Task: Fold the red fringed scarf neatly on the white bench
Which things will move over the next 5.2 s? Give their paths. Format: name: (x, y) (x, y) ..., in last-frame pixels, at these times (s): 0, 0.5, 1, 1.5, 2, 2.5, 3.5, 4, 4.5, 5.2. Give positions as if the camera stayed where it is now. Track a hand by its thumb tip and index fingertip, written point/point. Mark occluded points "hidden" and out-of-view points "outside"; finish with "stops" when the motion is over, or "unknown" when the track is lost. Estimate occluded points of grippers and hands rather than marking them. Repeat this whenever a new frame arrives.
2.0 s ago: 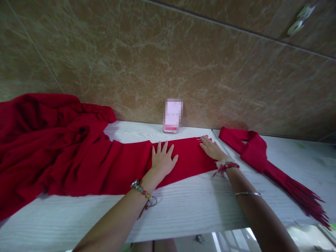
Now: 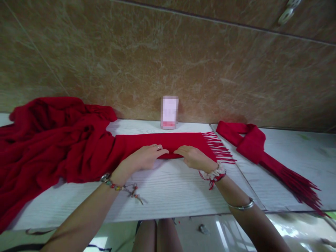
left hand: (154, 159)/(167, 153) (160, 154)/(164, 148) (160, 155)/(164, 154) (159, 155)/(161, 155) (157, 155)/(158, 158) (164, 158)/(165, 154) (167, 168)/(178, 165) (166, 160)/(160, 143) (167, 160)/(159, 142) (163, 154)/(153, 139)
right hand: (184, 157)/(173, 154) (182, 152)/(177, 151) (181, 157)/(178, 152) (180, 158)/(180, 159) (184, 158)/(183, 158) (184, 156)/(183, 158) (212, 163)/(205, 163) (172, 157)/(171, 146) (194, 144)/(192, 135) (197, 138)/(196, 131)

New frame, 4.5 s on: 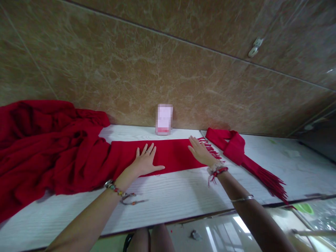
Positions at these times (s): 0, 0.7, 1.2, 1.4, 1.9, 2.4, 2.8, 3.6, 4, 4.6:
red fringed scarf: (128, 155) (124, 156) (120, 157) (116, 155) (121, 158) (118, 154) (123, 155) (142, 160) (141, 160) (145, 159)
left hand: (163, 165)/(155, 147) (159, 159)/(149, 145) (154, 160)/(148, 147) (143, 167)/(143, 153) (157, 152)/(154, 142) (144, 150)/(143, 141) (153, 151)/(151, 143) (158, 144)/(156, 144) (151, 143)/(151, 143) (156, 137)/(156, 136)
right hand: (188, 148)/(185, 140) (190, 143)/(189, 137) (164, 157)/(162, 148) (164, 157)/(162, 148) (164, 157)/(163, 147) (164, 157)/(163, 147) (167, 157)/(166, 147) (169, 169)/(166, 170) (160, 172)/(159, 174) (165, 167)/(158, 163)

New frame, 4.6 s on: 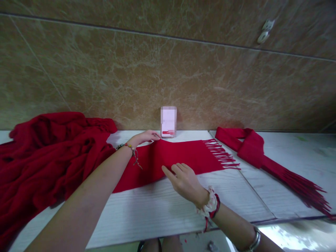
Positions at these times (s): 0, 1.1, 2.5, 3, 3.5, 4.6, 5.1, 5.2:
red fringed scarf: (150, 164) (168, 155) (159, 154) (160, 161) (158, 163) (158, 160) stops
left hand: (160, 140)/(161, 139) (206, 140)/(205, 136) (184, 159)/(191, 152) (188, 170)/(196, 162) (188, 178)/(197, 169) (193, 153)/(189, 144) stops
right hand: (170, 173)/(162, 168) (232, 166)/(220, 157) (222, 160)/(213, 155) (227, 168)/(215, 163) (226, 174)/(213, 170) (205, 149)/(201, 141) (209, 148)/(207, 142) (206, 147)/(203, 140)

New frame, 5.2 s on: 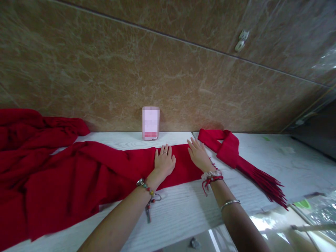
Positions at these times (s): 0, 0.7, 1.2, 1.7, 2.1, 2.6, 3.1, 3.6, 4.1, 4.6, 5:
red fringed scarf: (138, 165) (137, 166) (137, 165) (138, 165) (138, 165) (137, 166) (138, 166) (138, 166) (137, 166) (138, 167) (128, 169)
right hand: (188, 150)/(185, 143) (187, 151)/(184, 144) (195, 153)/(192, 146) (188, 156)/(185, 149) (181, 157)/(178, 148) (182, 158)/(180, 149) (184, 157)/(182, 148) (192, 156)/(189, 149) (188, 152)/(185, 146) (187, 164)/(184, 155) (190, 159)/(186, 149)

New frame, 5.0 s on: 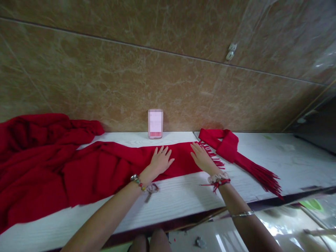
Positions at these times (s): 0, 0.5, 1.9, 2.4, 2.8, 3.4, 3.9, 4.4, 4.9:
red fringed scarf: (138, 162) (130, 176) (121, 168) (121, 171) (122, 171) (120, 171) (121, 172) (121, 174) (121, 176)
left hand: (173, 158)/(172, 151) (142, 164)/(146, 155) (85, 173)/(95, 172) (75, 186)/(90, 182) (55, 179)/(77, 178) (84, 187)/(94, 169) (78, 178)/(93, 175) (75, 192)/(85, 191) (102, 183)/(111, 177)
right hand: (191, 153)/(188, 145) (163, 160)/(159, 153) (164, 174)/(156, 175) (166, 174)/(158, 175) (167, 176)/(155, 177) (167, 174)/(156, 174) (168, 170)/(158, 170) (169, 175)/(161, 176) (167, 180)/(159, 176)

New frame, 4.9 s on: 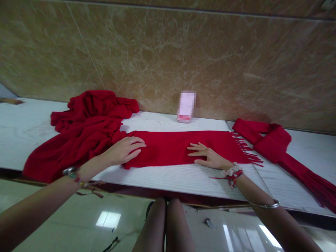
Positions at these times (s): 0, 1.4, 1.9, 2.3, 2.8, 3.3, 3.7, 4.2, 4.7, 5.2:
red fringed scarf: (154, 148) (153, 141) (152, 141) (152, 141) (151, 143) (152, 141) (146, 138) stops
left hand: (141, 150)/(147, 148) (182, 150)/(182, 138) (182, 150)/(179, 135) (182, 150)/(179, 135) unknown

